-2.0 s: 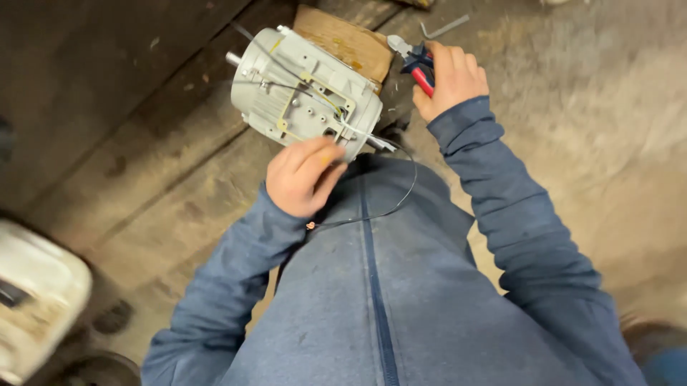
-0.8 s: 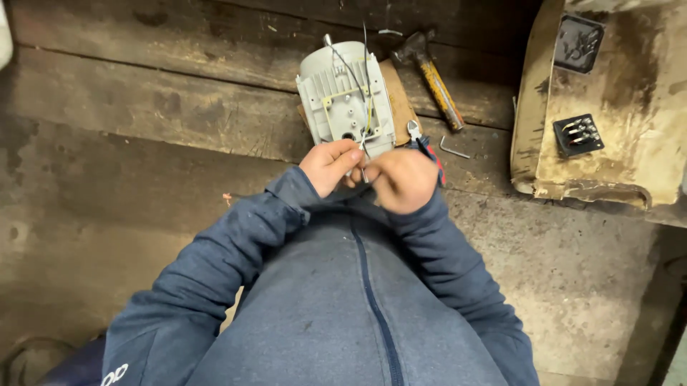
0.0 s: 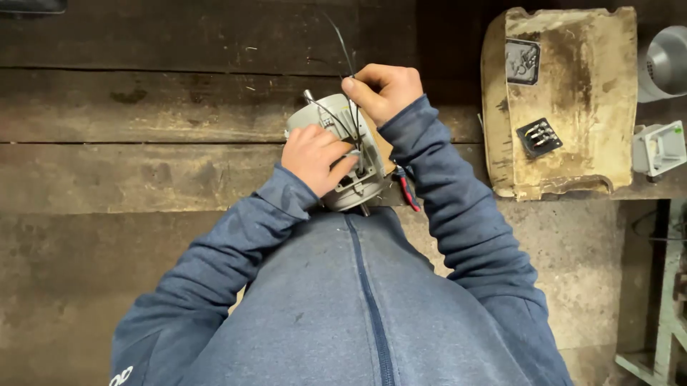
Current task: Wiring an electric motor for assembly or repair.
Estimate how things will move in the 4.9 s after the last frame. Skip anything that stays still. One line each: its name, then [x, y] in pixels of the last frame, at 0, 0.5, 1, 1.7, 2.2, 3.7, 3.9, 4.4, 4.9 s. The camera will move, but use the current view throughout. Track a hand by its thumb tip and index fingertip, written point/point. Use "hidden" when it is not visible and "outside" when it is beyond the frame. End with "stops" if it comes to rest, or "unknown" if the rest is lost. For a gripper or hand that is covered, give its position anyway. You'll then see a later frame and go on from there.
red and blue cutting pliers: [403, 180] [403, 180] [406, 169] [416, 229] [399, 225] [388, 218] [409, 217] [420, 247] [410, 220]
bunch of black motor lead wires: [353, 99] [353, 108] [346, 130] [392, 157] [380, 170] [368, 193] [378, 194] [352, 187] [316, 209]
left hand: [350, 157]/[347, 151] [350, 159]/[344, 154] [349, 162]/[356, 153] [358, 188]/[366, 188] [382, 178]/[375, 178] [386, 184]/[374, 183] [393, 186]/[382, 188] [345, 194]/[361, 193] [336, 213]/[341, 208]
right hand: [346, 82]/[354, 84] [370, 72]/[370, 76] [397, 198]/[423, 171] [405, 236]/[395, 209] [400, 227]/[418, 206] [402, 223]/[407, 220] [407, 223]/[417, 216] [396, 258]/[413, 228] [395, 232]/[394, 205]

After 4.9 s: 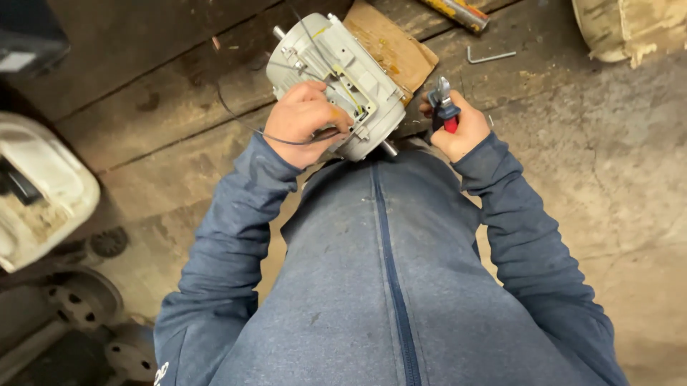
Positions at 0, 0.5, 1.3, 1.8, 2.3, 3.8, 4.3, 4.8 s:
red and blue cutting pliers: [445, 108] [424, 76] [481, 30] [481, 30] [481, 30] [481, 30] [395, 85] [419, 63]
bunch of black motor lead wires: [317, 136] [325, 100] [284, 33] [403, 23] [423, 39] outside [277, 34] [264, 46]
left hand: [344, 134]/[343, 125] [344, 122]/[339, 115] [247, 14]/[248, 15] [315, 70]/[309, 69] [407, 81]/[404, 55] outside outside outside
right hand: [438, 131]/[427, 98] [431, 92]/[435, 56] [369, 87]/[375, 34] [407, 26]/[396, 32] outside [552, 79]/[552, 80] [413, 86]/[413, 45] [424, 69]/[406, 45]

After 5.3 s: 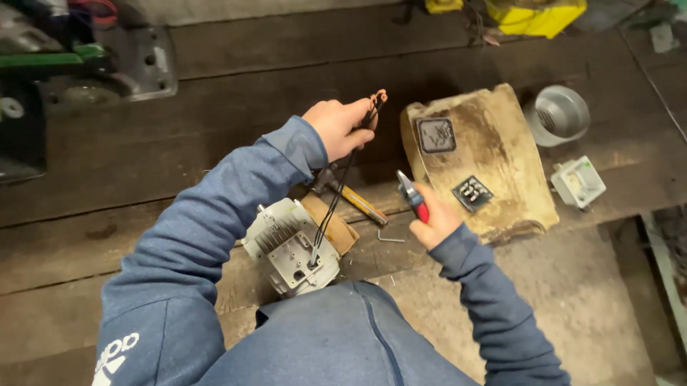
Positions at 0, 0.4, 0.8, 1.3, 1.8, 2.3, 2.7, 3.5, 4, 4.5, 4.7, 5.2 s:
red and blue cutting pliers: [413, 197] [387, 176] [387, 169] [380, 166] [381, 164] [381, 163] [384, 159] [432, 280] [426, 240] [397, 237] stops
bunch of black motor lead wires: [341, 182] [343, 192] [340, 192] [340, 194] [338, 195] [338, 197] [332, 204] [348, 235] [348, 235] [338, 245] [352, 280] [381, 264]
left hand: [371, 136]/[368, 125] [376, 135]/[371, 121] [374, 133]/[370, 120] [380, 133]/[376, 120] [381, 135]/[378, 124] [385, 137]/[384, 128] [384, 139]/[383, 125] [175, 256]/[156, 265] [108, 382]/[92, 384] [325, 295]/[320, 275] [324, 292]/[328, 285] [348, 279]/[354, 262]
right hand: [416, 220]/[414, 184] [406, 198]/[397, 159] [409, 193]/[393, 150] [402, 186]/[389, 156] [402, 183]/[389, 153] [398, 182]/[388, 153] [395, 174]/[394, 150] [420, 285]/[414, 275] [421, 249]/[432, 230] [386, 283]/[390, 266] [388, 297]/[389, 290] [503, 259]/[504, 252]

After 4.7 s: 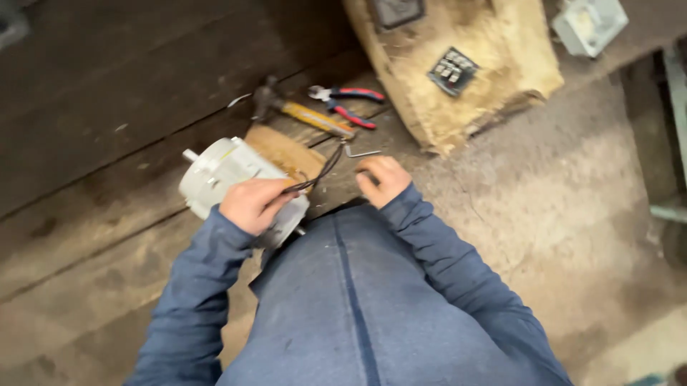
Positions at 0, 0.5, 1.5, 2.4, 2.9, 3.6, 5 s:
black square rubber gasket: [453, 72] [453, 72] [473, 82] [341, 168] [345, 170] [321, 194] [332, 202]
terminal block with short coloured wires: [453, 69] [453, 69] [485, 81] [341, 168] [350, 169] [335, 192] [343, 208]
bunch of black motor lead wires: [316, 178] [346, 146] hidden [199, 183] [238, 169] [213, 160] [213, 160]
left hand: [291, 197]/[293, 187] [314, 169]/[315, 150] [325, 168]/[315, 158] [214, 199]/[235, 195] [261, 194]/[263, 176] [348, 232]/[293, 169] [321, 194]/[336, 174]
right hand: [360, 177]/[360, 170] [477, 105]/[478, 95] [470, 108]/[472, 60] [350, 187]/[349, 150] [347, 190]/[351, 151] [342, 232]/[328, 167] [341, 223]/[346, 190]

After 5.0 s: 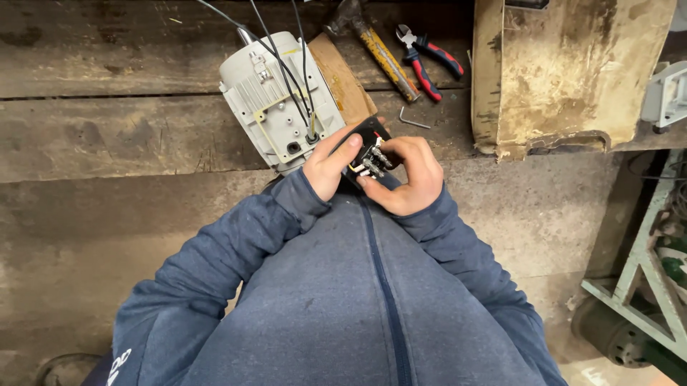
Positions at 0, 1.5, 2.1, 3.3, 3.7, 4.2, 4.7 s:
black square rubber gasket: [363, 150] [359, 169] [351, 172] [381, 146] [387, 140] [387, 147] [209, 69]
terminal block with short coloured wires: [372, 162] [381, 176] [363, 173] [380, 157] [391, 147] [394, 153] [460, 125]
left hand: [357, 138]/[379, 122] [365, 174]/[376, 144] [361, 162]/[366, 141] [374, 191]/[367, 115] [364, 165]/[378, 129] [347, 160]/[368, 132] [183, 96]/[178, 81]
right hand: [364, 176]/[385, 146] [362, 193]/[393, 156] [357, 191]/[390, 152] [377, 173]/[408, 143] [379, 170]/[409, 132] [380, 173]/[416, 143] [444, 142]/[487, 117]

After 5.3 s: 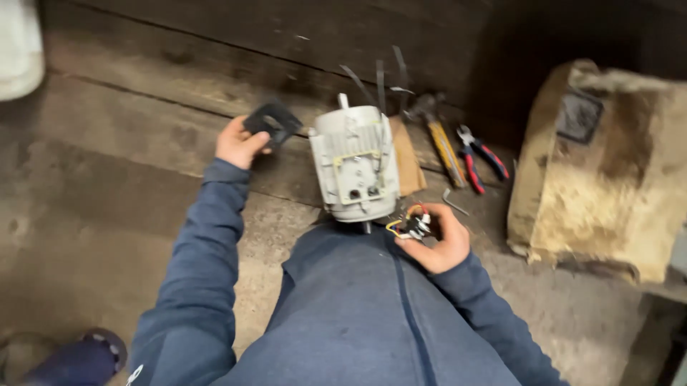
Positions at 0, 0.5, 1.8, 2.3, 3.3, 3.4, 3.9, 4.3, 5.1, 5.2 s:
black square rubber gasket: [273, 123] [279, 133] [310, 134] [316, 146] [304, 136] [306, 136] [301, 137] [301, 135] [308, 126] [309, 135]
terminal block with short coloured wires: [414, 225] [388, 187] [345, 136] stops
bunch of black motor lead wires: [381, 118] [381, 118] [381, 118] [377, 127] [406, 137] [406, 136] [399, 135] [388, 167] [386, 181] [394, 175]
left hand: [263, 134]/[258, 120] [261, 126]/[262, 121] [285, 143]/[282, 107] [288, 150]/[291, 121] [277, 135]/[265, 93] [279, 136]/[267, 94] [276, 136]/[267, 97] [276, 134]/[267, 96] [288, 146]/[275, 94] [290, 156]/[288, 106]
right hand: [401, 239]/[419, 210] [407, 195]/[418, 165] [398, 175]/[399, 167] [392, 141]/[377, 128] [397, 177]/[402, 155] [396, 168]/[396, 152] [387, 152]/[396, 128] [395, 171]/[394, 164] [401, 195]/[402, 180] [418, 181]/[422, 168]

